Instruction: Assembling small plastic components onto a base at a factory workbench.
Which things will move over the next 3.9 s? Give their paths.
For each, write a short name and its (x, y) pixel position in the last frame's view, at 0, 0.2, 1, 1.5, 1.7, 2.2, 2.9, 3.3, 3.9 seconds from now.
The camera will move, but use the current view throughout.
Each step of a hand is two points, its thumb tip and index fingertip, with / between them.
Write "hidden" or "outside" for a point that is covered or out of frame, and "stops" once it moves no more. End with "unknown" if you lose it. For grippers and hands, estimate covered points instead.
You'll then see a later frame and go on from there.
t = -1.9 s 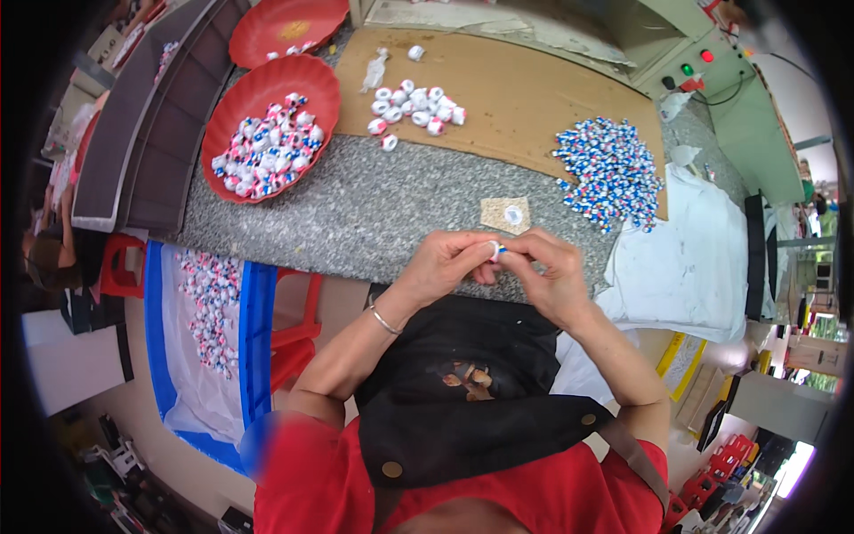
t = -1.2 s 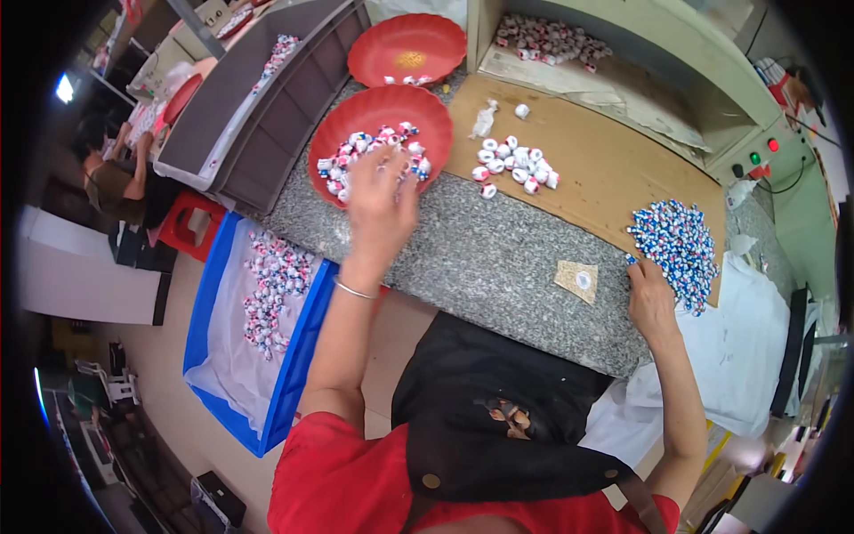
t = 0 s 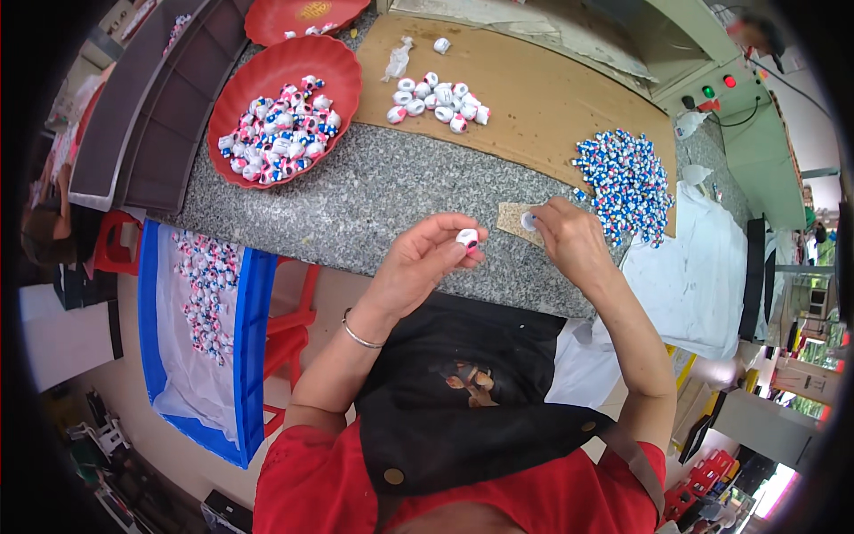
small translucent glue bottle: (697, 175) (697, 175) (697, 175) (697, 175) (697, 175) (697, 175) (697, 175) (694, 173) (672, 217)
white and pink plastic base: (467, 239) (468, 242) (503, 234) (513, 260) (514, 247) (503, 238) hidden hidden hidden
small blue and white plastic component: (531, 218) (531, 218) (532, 228) (524, 259) (525, 245) (514, 240) hidden hidden hidden
left hand: (461, 248)/(474, 223) (465, 254)/(471, 226) (498, 248)/(505, 223) (506, 257)/(522, 254) (507, 241)/(526, 239) (510, 258)/(520, 227) (408, 245)/(411, 217) (387, 227)/(386, 207) (411, 239)/(408, 218)
right hand: (539, 222)/(536, 216) (537, 224)/(536, 217) (538, 233)/(531, 225) (525, 268)/(521, 255) (525, 255)/(518, 245) (523, 244)/(512, 235) (677, 230)/(675, 226) (686, 170)/(700, 173) (671, 215)/(662, 194)

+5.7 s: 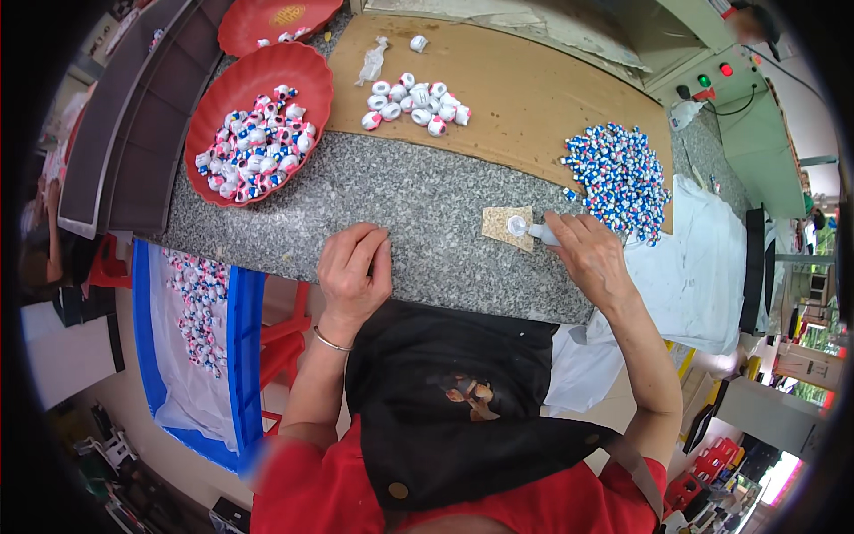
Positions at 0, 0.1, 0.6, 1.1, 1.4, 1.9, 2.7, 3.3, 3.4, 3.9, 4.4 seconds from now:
small translucent glue bottle: (546, 234) (545, 234) (545, 238) (672, 195) (695, 173) stops
bunch of white and pink plastic bases: (416, 103) (416, 103) (416, 103) (416, 103) (416, 103) (416, 103) (442, 136) (438, 202) (431, 210) (421, 178) (421, 178)
left hand: (381, 241)/(383, 233) (381, 241)/(383, 233) (381, 240)/(383, 232) (368, 240)/(374, 231) (363, 245)/(362, 232) (401, 171)/(393, 136) (427, 106)/(426, 90) (432, 165)/(429, 146) (425, 165)/(421, 146) (393, 157)/(391, 141) (432, 230)/(439, 213)
right hand: (558, 248)/(550, 216) (557, 247)/(550, 215) (550, 253)/(549, 220) (660, 197)/(666, 185) (684, 171)/(692, 180) (656, 184)/(658, 173) (433, 87)/(421, 89) (438, 142)/(431, 138) (434, 144)/(428, 139) (573, 198)/(572, 186) (573, 208)/(572, 200)

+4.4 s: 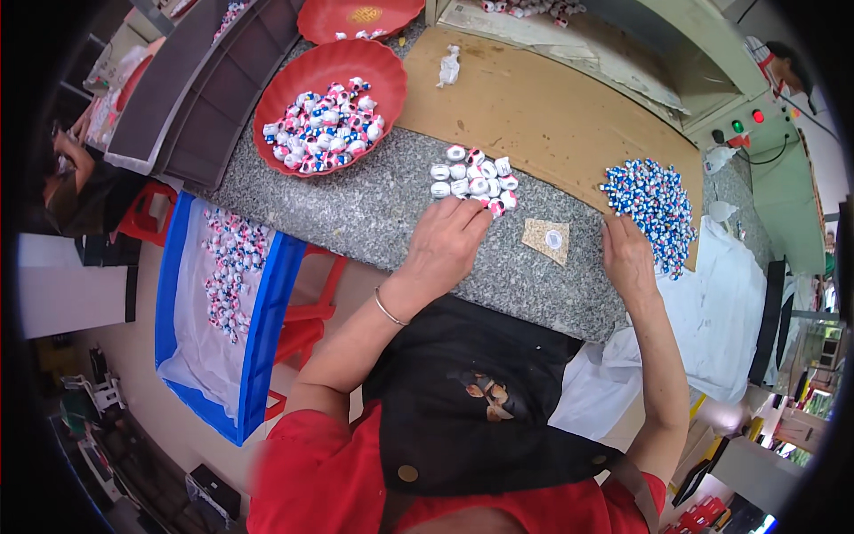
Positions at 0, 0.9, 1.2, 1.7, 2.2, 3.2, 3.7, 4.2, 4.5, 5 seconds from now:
white and pink plastic base: (480, 204) (492, 267) (501, 264) (498, 263) (501, 273) (487, 242) (527, 246) (535, 278) (527, 274) hidden
small blue and white plastic component: hidden hidden hidden hidden hidden (553, 239) (563, 246) (545, 278) (537, 276) hidden
left hand: (478, 232)/(488, 217) (490, 283)/(500, 257) (501, 282)/(512, 253) (499, 279)/(507, 250) (496, 290)/(505, 263) (485, 259)/(490, 226) (522, 260)/(531, 233) (530, 278)/(549, 273) (527, 274)/(545, 270) (337, 142)/(342, 115)
right hand: (607, 233)/(608, 225) (589, 281)/(588, 273) (590, 280)/(591, 275) (591, 278)/(590, 272) (589, 286)/(591, 285) (564, 248)/(562, 243) (567, 253)/(564, 243) (547, 286)/(543, 275) (539, 287)/(536, 271) (618, 257)/(619, 246)

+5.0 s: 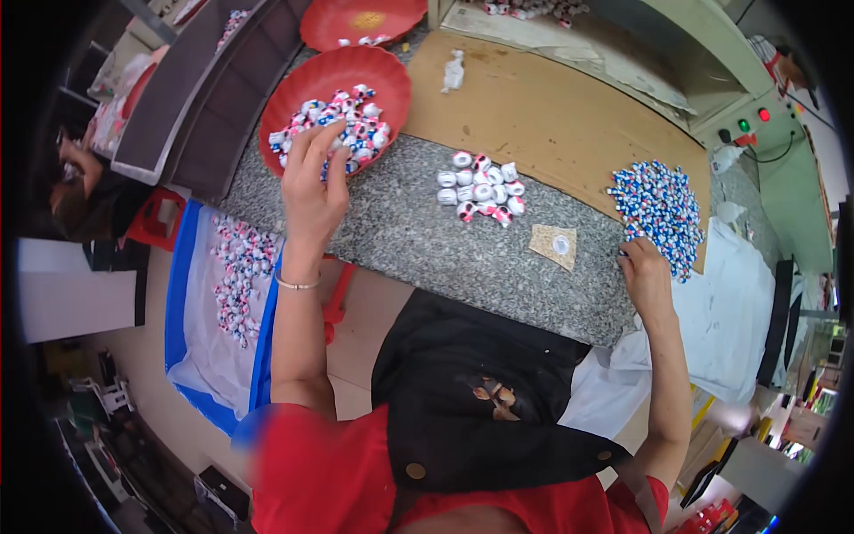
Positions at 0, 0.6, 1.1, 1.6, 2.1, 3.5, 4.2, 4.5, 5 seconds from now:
white and pink plastic base: hidden hidden (468, 197) (477, 193) (470, 183) (472, 241) (524, 244) (542, 268) (534, 272)
small blue and white plastic component: (623, 252) (592, 276) (596, 276) (596, 273) (595, 278) (568, 243) (569, 241) (556, 265) (543, 272)
left hand: (343, 150)/(347, 122) (479, 222)/(469, 208) (480, 222)/(476, 211) (480, 218)/(481, 204) (475, 211)/(476, 189) (472, 256)/(471, 224) (522, 259)/(527, 231) (531, 276)/(541, 249) (532, 269)/(549, 270)
right hand: (625, 258)/(625, 247) (597, 281)/(595, 270) (596, 286)/(597, 274) (598, 283)/(600, 271) (594, 280)/(597, 277) (578, 253)/(574, 245) (573, 251)/(572, 239) (559, 272)/(553, 262) (549, 280)/(546, 268)

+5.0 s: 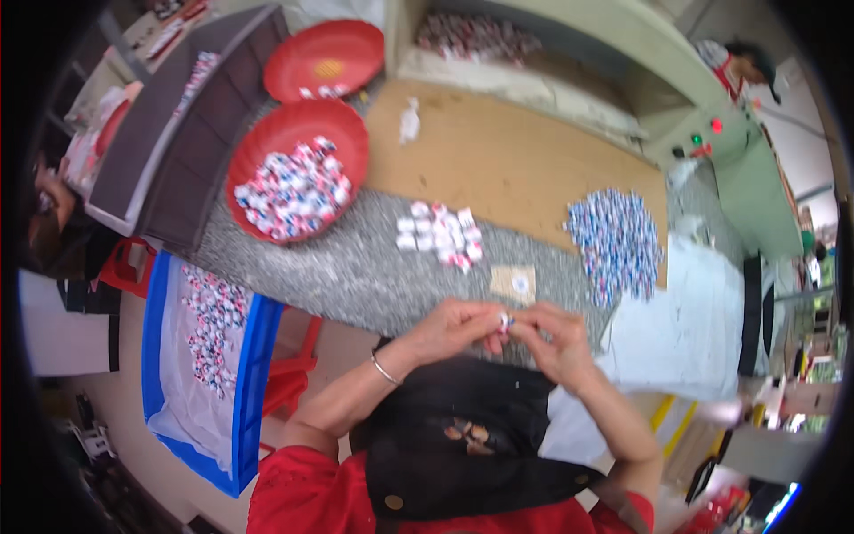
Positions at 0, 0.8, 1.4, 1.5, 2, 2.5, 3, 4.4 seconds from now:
white and pink plastic base: hidden hidden hidden hidden hidden (458, 263) (505, 315) (496, 303)
small blue and white plastic component: hidden hidden (595, 300) (594, 297) (574, 321) (567, 308) hidden (534, 290)
left hand: (501, 320)/(518, 318) (343, 240)/(336, 208) (386, 443)/(374, 458) (388, 433)/(379, 445) (455, 262)/(462, 247) (457, 276)/(465, 259) (509, 327)/(518, 310) (495, 317)/(501, 294)
right hand: (517, 329)/(513, 318) (598, 336)/(600, 328) (599, 307)/(598, 295) (598, 308)/(597, 295) (573, 325)/(574, 314) (575, 317)/(571, 308) (576, 315)/(574, 308) (541, 297)/(539, 284)

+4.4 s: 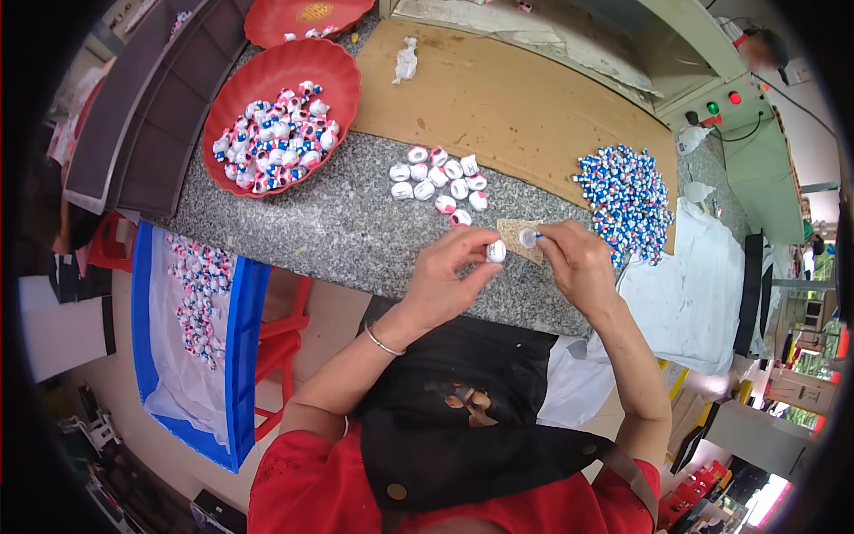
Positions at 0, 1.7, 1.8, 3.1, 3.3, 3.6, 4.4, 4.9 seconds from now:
white and pink plastic base: (460, 219) (460, 219) (460, 219) (472, 247) (472, 246) (473, 246) (469, 250) (504, 260)
small blue and white plastic component: hidden hidden hidden (569, 259) (568, 259) (569, 261) (531, 237) (525, 258)
left hand: (494, 267)/(500, 241) (343, 161)/(343, 142) (373, 181)/(374, 162) (462, 254)/(482, 226) (462, 254)/(482, 226) (465, 253)/(484, 227) (466, 268)/(476, 234) (498, 274)/(507, 248)
right hand: (544, 245)/(542, 230) (600, 243)/(604, 235) (601, 244)/(603, 235) (572, 263)/(573, 256) (572, 263)/(574, 255) (573, 265)/(574, 258) (542, 241)/(537, 235) (534, 261)/(527, 254)

